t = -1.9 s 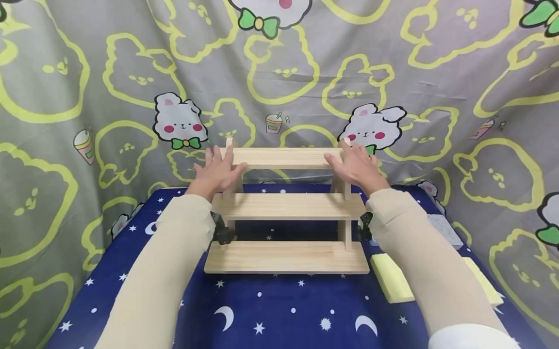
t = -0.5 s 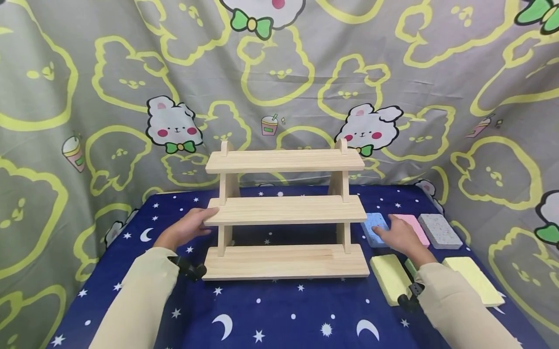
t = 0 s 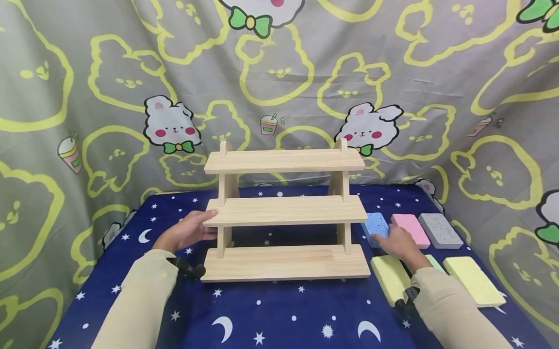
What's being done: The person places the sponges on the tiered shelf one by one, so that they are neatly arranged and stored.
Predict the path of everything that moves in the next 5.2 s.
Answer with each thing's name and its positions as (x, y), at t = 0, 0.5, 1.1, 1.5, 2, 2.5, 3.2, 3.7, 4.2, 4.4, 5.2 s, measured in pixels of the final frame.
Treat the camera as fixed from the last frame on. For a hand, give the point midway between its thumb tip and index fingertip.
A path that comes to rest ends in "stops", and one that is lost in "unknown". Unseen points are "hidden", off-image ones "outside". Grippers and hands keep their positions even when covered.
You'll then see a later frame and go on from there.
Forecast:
blue sponge: (376, 229) (376, 227) (378, 221) (388, 211) (401, 195) (405, 169) (363, 155) (340, 160) (338, 160) (334, 160) (298, 161)
right hand: (386, 232) (382, 237) (388, 227) (402, 216) (416, 198) (421, 170) (376, 155) (351, 161) (349, 160) (344, 160) (308, 159)

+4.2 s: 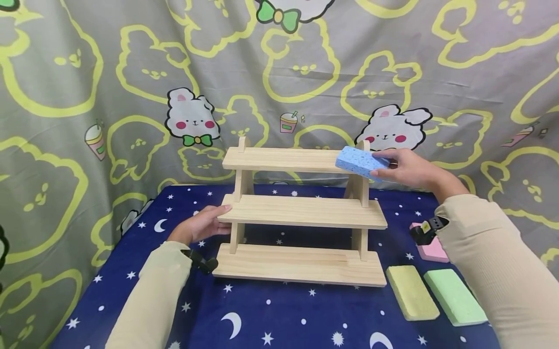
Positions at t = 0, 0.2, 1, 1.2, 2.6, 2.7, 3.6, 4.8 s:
blue sponge: (362, 163) (357, 163) (320, 161) (310, 160) (276, 155) (276, 154) (270, 155) (271, 154)
right hand: (372, 164) (368, 164) (329, 160) (319, 159) (285, 152) (284, 152) (278, 152) (293, 150)

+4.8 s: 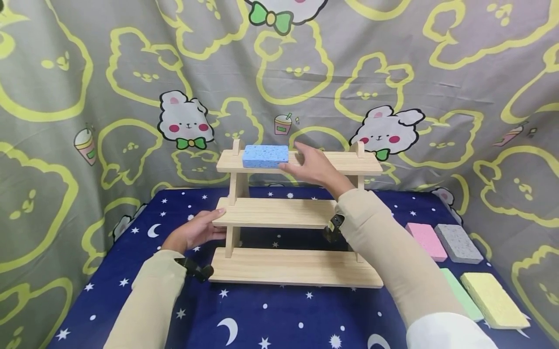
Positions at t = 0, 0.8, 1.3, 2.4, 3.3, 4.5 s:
right hand: (287, 152) (317, 160) (347, 162) (414, 190) (437, 245) (435, 250)

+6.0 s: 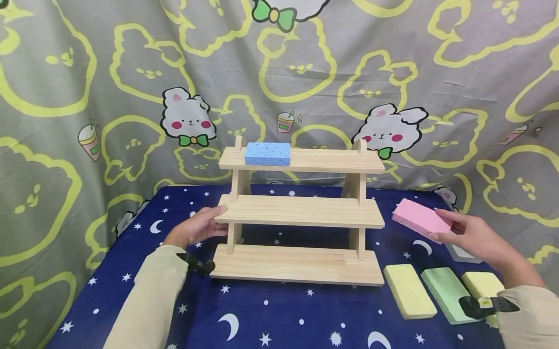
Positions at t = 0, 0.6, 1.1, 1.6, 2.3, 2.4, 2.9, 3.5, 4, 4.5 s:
pink sponge: (422, 220) (409, 206) (385, 187) (371, 179) (351, 164) (347, 162) (335, 158) stops
right hand: (438, 225) (426, 208) (397, 188) (385, 176) (363, 162) (360, 160) (348, 155) (345, 153) (352, 151) (375, 150)

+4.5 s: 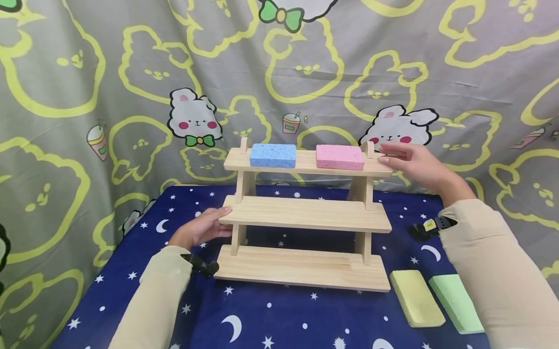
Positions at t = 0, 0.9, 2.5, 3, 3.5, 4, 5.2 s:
gray sponge: (468, 247) (468, 247) (468, 247) (473, 246) (474, 247) (468, 245) (427, 221)
right hand: (383, 152) (444, 188) (492, 255) (483, 261) (482, 260) (481, 255) (444, 228)

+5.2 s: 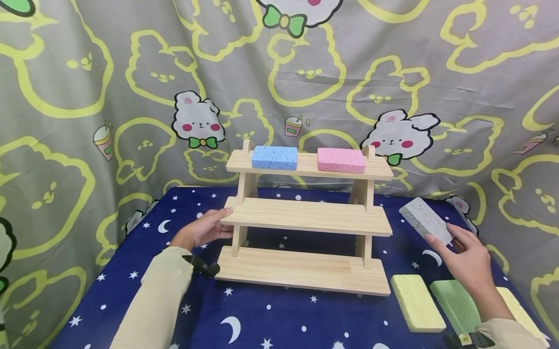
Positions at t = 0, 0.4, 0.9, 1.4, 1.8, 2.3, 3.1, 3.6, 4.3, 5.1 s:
gray sponge: (425, 222) (408, 217) (375, 211) (341, 215) (328, 214) (311, 211) (286, 208) (272, 207) stops
right hand: (445, 232) (425, 226) (390, 218) (356, 220) (340, 216) (323, 213) (296, 210) (282, 208) (285, 205) (311, 207)

